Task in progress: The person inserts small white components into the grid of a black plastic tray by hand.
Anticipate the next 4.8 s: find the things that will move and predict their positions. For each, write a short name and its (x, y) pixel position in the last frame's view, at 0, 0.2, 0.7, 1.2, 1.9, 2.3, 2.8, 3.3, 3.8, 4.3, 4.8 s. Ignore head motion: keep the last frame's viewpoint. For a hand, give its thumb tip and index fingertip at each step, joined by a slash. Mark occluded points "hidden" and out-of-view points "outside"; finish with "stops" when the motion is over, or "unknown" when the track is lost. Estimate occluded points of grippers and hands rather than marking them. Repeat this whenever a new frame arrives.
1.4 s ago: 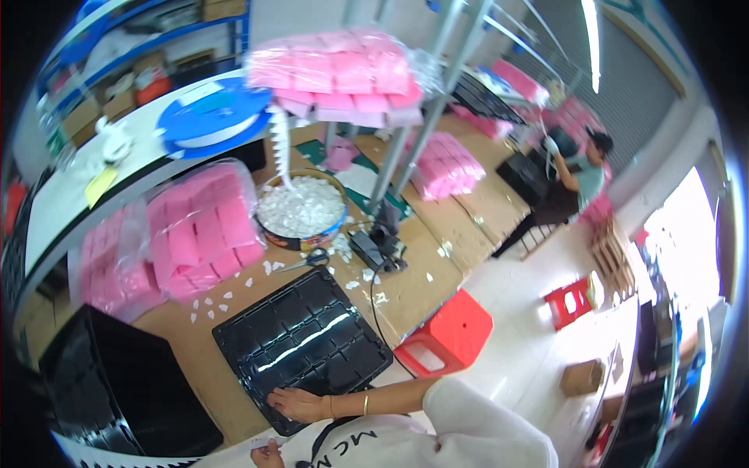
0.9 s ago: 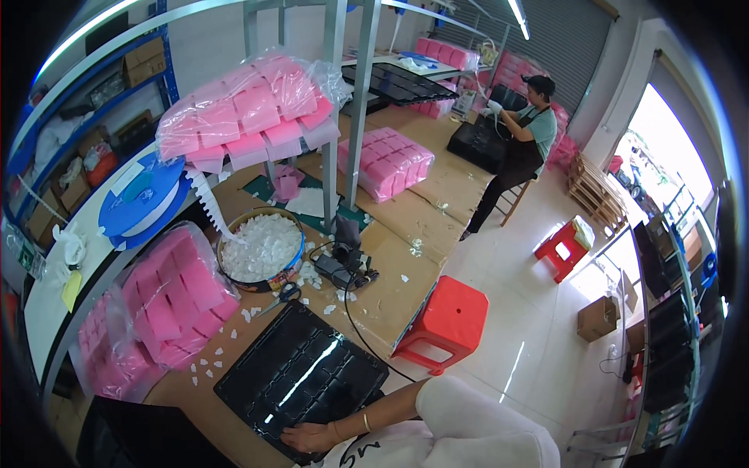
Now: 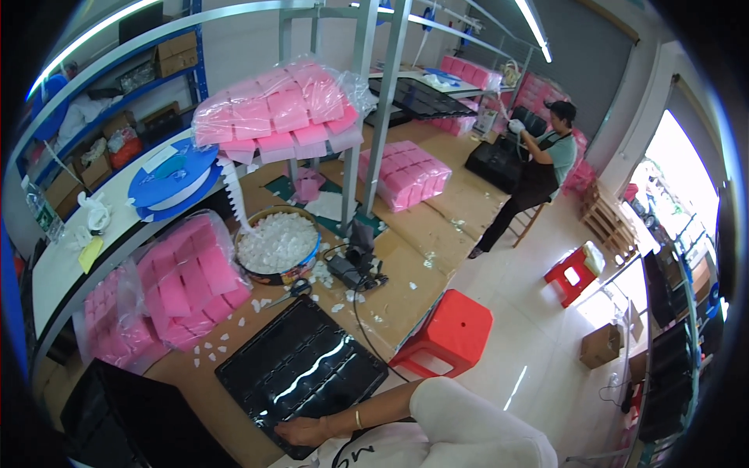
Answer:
white toothed strip of components: hidden hidden hidden hidden outside outside outside (177, 451) (185, 436) (188, 458) (186, 459)
small white component: hidden hidden hidden hidden hidden hidden (348, 430) (361, 418) (364, 376) (361, 376) hidden
left hand: outside outside outside outside/(307, 466) (311, 459)/(318, 463) (306, 464)/(309, 462) (311, 449)/(322, 445) (326, 440)/(331, 439) (337, 448)/(334, 446) (343, 434)/(334, 431) (340, 423)/(334, 421)
right hand: (296, 440)/(283, 434) (294, 442)/(285, 437) (291, 446)/(285, 439) (292, 445)/(284, 439) (303, 438)/(301, 435) (309, 445)/(304, 444) (345, 427)/(341, 433) (356, 430)/(352, 425) (361, 371)/(363, 371) (359, 370)/(359, 368) (361, 373)/(356, 372)

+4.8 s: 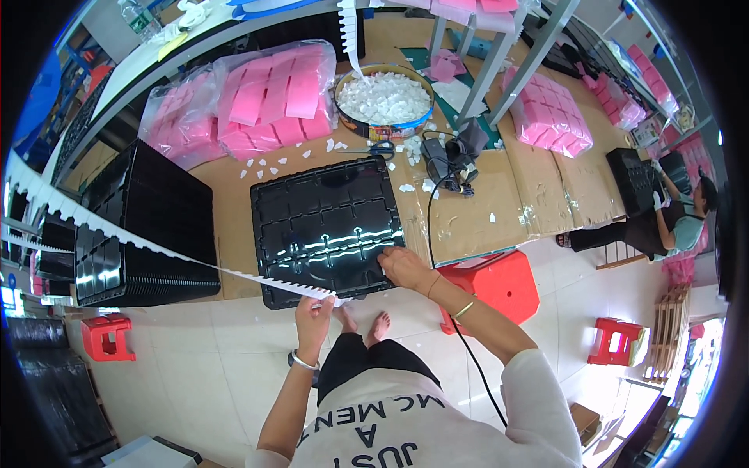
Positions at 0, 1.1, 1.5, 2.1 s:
left hand: (331, 298)/(329, 293) (343, 307)/(348, 316) (342, 296)/(346, 299) (260, 298)/(265, 300)
right hand: (388, 267)/(384, 262) (388, 263)/(387, 265) (351, 286)/(347, 282) (337, 253)/(338, 248)

